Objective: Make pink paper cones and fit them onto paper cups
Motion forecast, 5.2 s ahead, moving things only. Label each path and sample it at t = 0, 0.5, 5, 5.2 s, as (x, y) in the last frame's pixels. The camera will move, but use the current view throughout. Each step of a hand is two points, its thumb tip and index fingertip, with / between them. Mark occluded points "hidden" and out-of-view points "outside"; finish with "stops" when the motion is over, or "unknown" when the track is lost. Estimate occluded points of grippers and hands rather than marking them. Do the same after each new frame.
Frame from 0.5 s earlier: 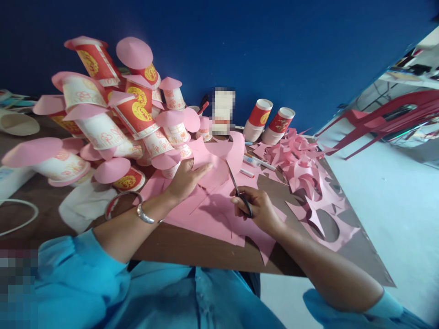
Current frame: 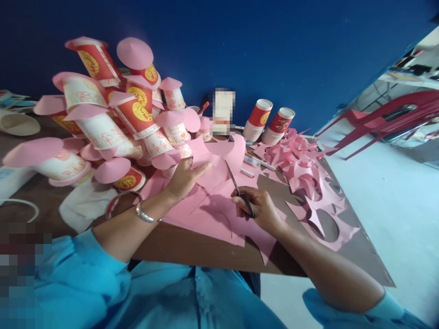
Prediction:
black-handled scissors: (238, 191) (237, 191) (239, 189) (249, 184)
pink paper circle: (213, 171) hidden (215, 180) (219, 192)
right hand: (229, 199)/(235, 203) (228, 199)/(232, 200) (229, 198)/(233, 192) (232, 197)/(239, 183)

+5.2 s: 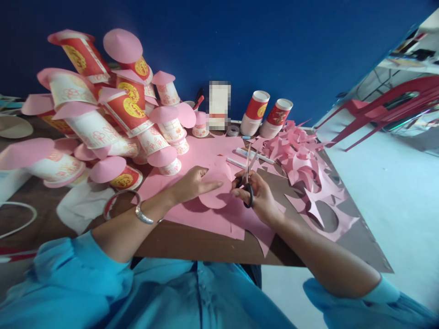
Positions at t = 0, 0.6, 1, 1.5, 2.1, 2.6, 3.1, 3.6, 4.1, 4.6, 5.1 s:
black-handled scissors: (246, 178) (246, 180) (237, 186) stops
pink paper circle: (216, 187) (219, 176) (209, 161) (214, 170) (216, 172) (216, 171) (215, 170) (214, 169) (212, 167) stops
left hand: (227, 185)/(208, 188) (224, 176)/(223, 169) (212, 159)/(211, 158) (218, 168)/(216, 163) (221, 172)/(219, 168) (221, 172)/(218, 167) (217, 167)/(217, 164) (215, 167)/(213, 166) (215, 165)/(211, 165) (214, 161)/(210, 163) (214, 160)/(208, 163)
right hand: (229, 191)/(236, 178) (230, 189)/(237, 180) (225, 196)/(230, 190) (226, 193)/(227, 188) (226, 194)/(231, 193) (227, 193)/(231, 192) (228, 194)/(231, 192) (228, 193)/(232, 193) (227, 193)/(232, 195) (226, 194)/(231, 196) (227, 194)/(234, 200)

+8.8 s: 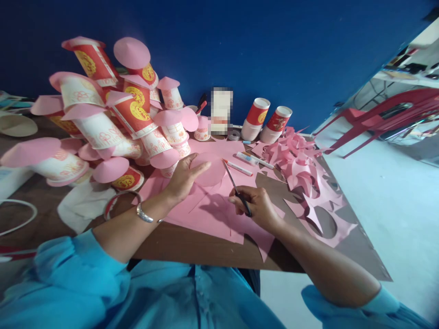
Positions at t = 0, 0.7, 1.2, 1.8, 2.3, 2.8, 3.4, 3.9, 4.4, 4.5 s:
black-handled scissors: (236, 190) (236, 190) (239, 187) (239, 185) (237, 176) (233, 180) (235, 184) (234, 188) hidden hidden
pink paper circle: (209, 169) (209, 169) (208, 170) (211, 166) (208, 165) (204, 157) (213, 168) (212, 168) (216, 176) (215, 177)
left hand: (214, 162)/(208, 163) (216, 164)/(211, 164) (212, 162)/(211, 165) (210, 161)/(208, 162) (208, 161)/(205, 157) (202, 156)/(198, 155) (197, 168)/(207, 166) (195, 171)/(207, 168) (204, 169)/(206, 154) (210, 166)/(210, 160)
right hand: (226, 198)/(232, 203) (226, 198)/(233, 205) (228, 192)/(233, 196) (237, 191)/(238, 183) (240, 188)/(239, 173) (243, 188)/(238, 171) (244, 191)/(236, 181) (239, 186)/(235, 183) (221, 188)/(224, 187) (220, 190)/(224, 189)

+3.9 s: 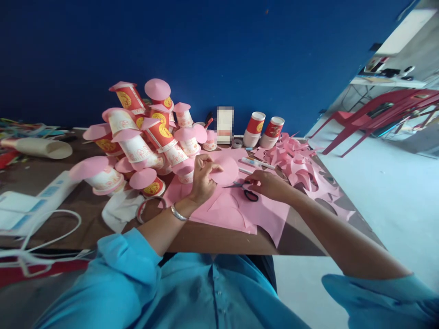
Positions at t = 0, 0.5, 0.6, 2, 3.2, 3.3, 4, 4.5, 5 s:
pink paper circle: (225, 171) (231, 176) (230, 176) (216, 188) (219, 187) (220, 187) (218, 190) (219, 189) (220, 187)
white tissue: (121, 209) (121, 209) (121, 209) (117, 214) hidden hidden hidden (160, 215) (142, 213)
left hand: (211, 175)/(221, 171) (220, 171)/(221, 159) (225, 168)/(224, 163) (160, 206)/(158, 203) unknown
right hand: (248, 185)/(244, 183) (237, 183)/(238, 184) (237, 184)/(238, 186) (224, 191)/(229, 197) (226, 190)/(230, 194) stops

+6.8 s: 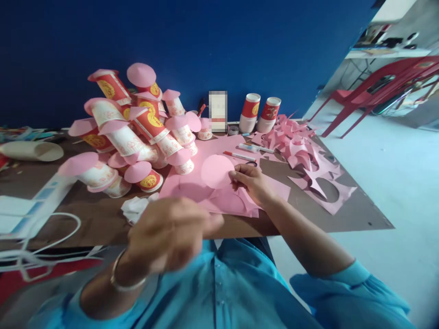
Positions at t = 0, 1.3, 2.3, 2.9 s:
black-handled scissors: (247, 161) hidden (239, 172) (246, 164)
pink paper circle: (217, 171) (220, 161) (213, 165) (218, 168)
left hand: (204, 205)/(206, 203) (222, 167)/(218, 166) (213, 166)/(207, 171) (217, 170)/(214, 170)
right hand: (229, 172)/(234, 180) (230, 161)/(233, 169) (238, 172)/(236, 167) (252, 165)/(247, 165)

